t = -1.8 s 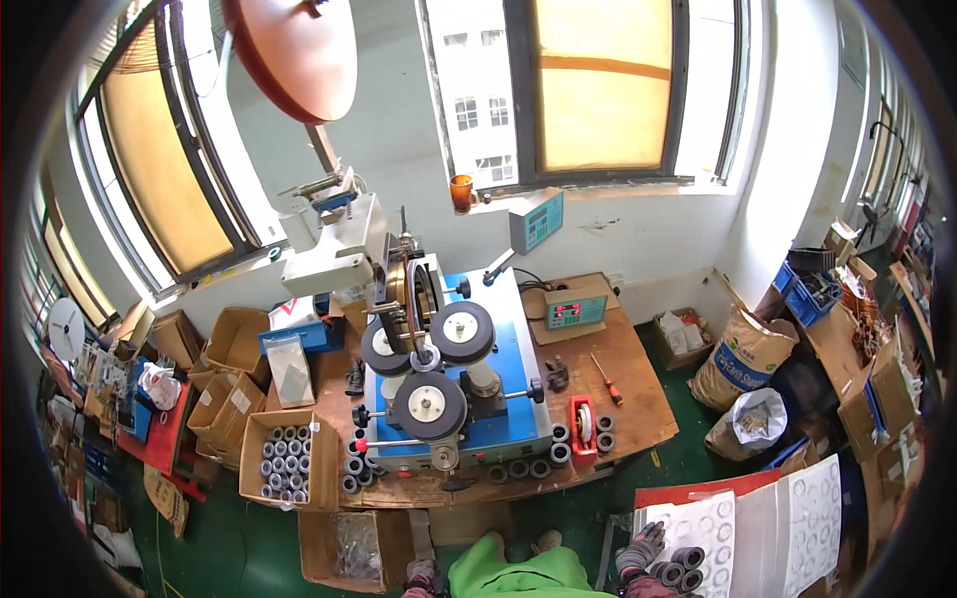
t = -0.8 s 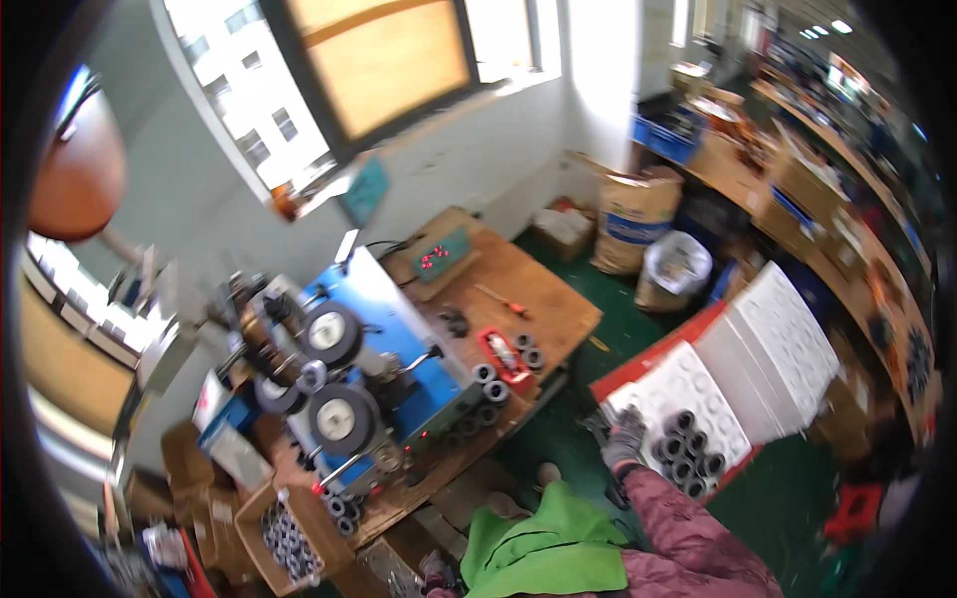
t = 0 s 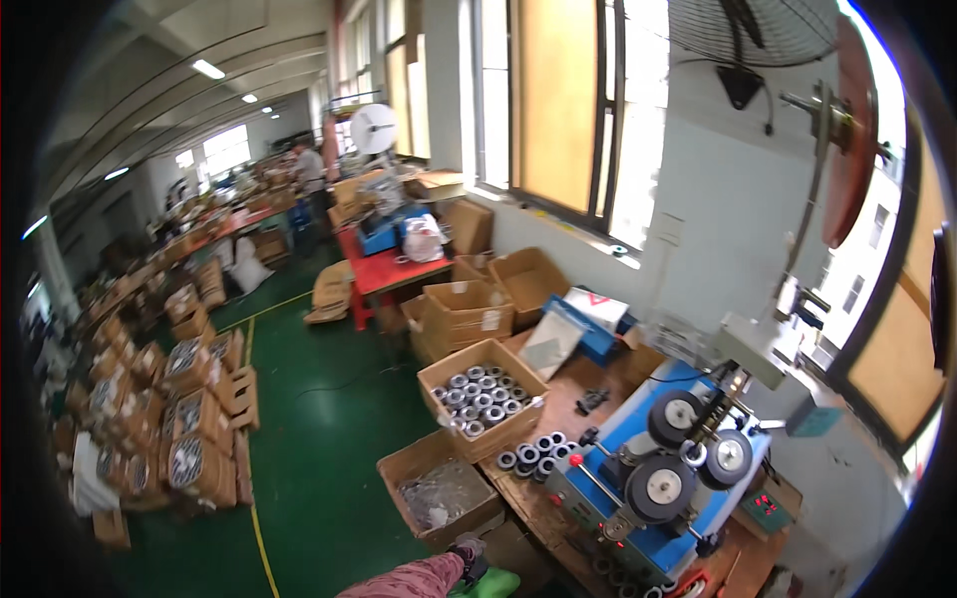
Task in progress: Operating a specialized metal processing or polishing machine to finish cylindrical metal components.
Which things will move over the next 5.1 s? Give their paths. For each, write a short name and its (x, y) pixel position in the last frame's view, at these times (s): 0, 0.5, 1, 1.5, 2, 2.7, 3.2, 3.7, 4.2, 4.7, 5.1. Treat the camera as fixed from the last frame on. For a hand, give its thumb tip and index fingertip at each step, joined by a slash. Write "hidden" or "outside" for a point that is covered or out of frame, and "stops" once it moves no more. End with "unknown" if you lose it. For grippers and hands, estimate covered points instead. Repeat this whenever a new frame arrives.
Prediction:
left hand: (479, 546)/(474, 547) (454, 562)/(451, 563) (474, 551)/(473, 551) (447, 554)/(448, 556) (417, 578)/(417, 578) (416, 544)/(418, 546) (471, 524)/(469, 524) (492, 529)/(490, 531) (471, 543)/(468, 545) (463, 534)/(461, 534) (475, 542)/(472, 546)
right hand: outside (631, 597)/(651, 596) (623, 596)/(647, 590) (615, 597)/(645, 586) (603, 583)/(634, 563) outside outside stops

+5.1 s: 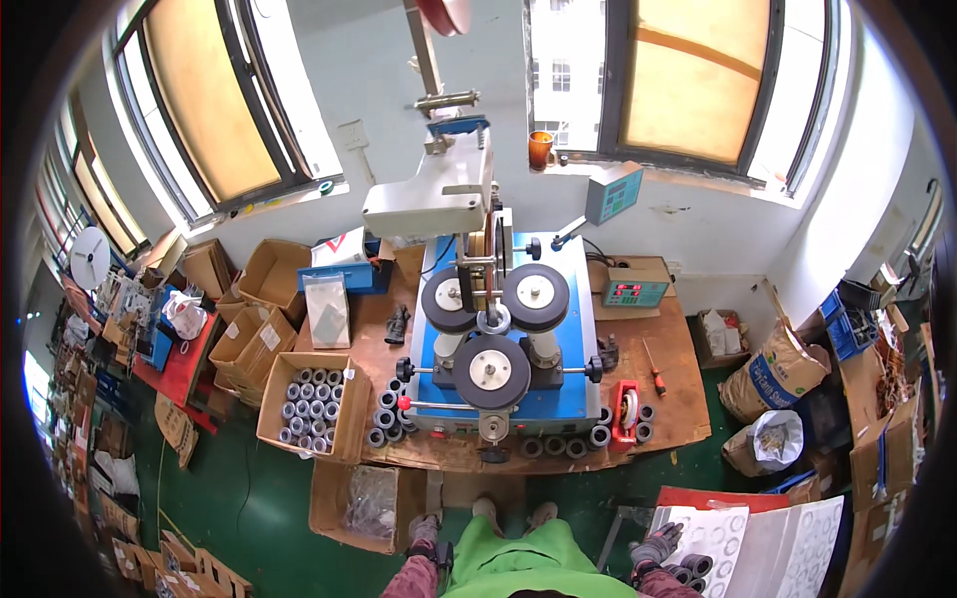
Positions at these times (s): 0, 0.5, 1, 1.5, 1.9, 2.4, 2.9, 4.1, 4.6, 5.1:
tape-wrapped metal ring: (492, 318) (492, 318) (492, 318) (492, 318) (492, 318) (492, 318) (492, 318) (506, 328) (512, 364) (483, 493)
black roller wheel on swing arm with red-knob lever: (490, 371) (490, 371) (490, 371) (490, 371) (490, 371) (490, 371) (524, 371) (436, 409) stops
white hinged machine head: (431, 194) (431, 194) (431, 194) (431, 194) (431, 194) (431, 194) (431, 194) (466, 211) (503, 198) (656, 98)
left hand: (433, 515)/(435, 519) (440, 473)/(446, 476) (454, 441)/(465, 442) (446, 430)/(471, 433) (448, 431)/(467, 435) (421, 433)/(433, 433) (444, 405)/(440, 403) (502, 323)/(510, 322) (522, 369)/(526, 359) (478, 497)/(483, 495)
right hand: (631, 545)/(677, 525) (636, 540)/(681, 519) (645, 544)/(687, 524) (646, 528)/(670, 518) (644, 507)/(665, 495) (634, 462)/(642, 449) (527, 328)/(520, 326) (505, 306)/(508, 304) (519, 346)/(506, 331) (591, 462)/(589, 468)

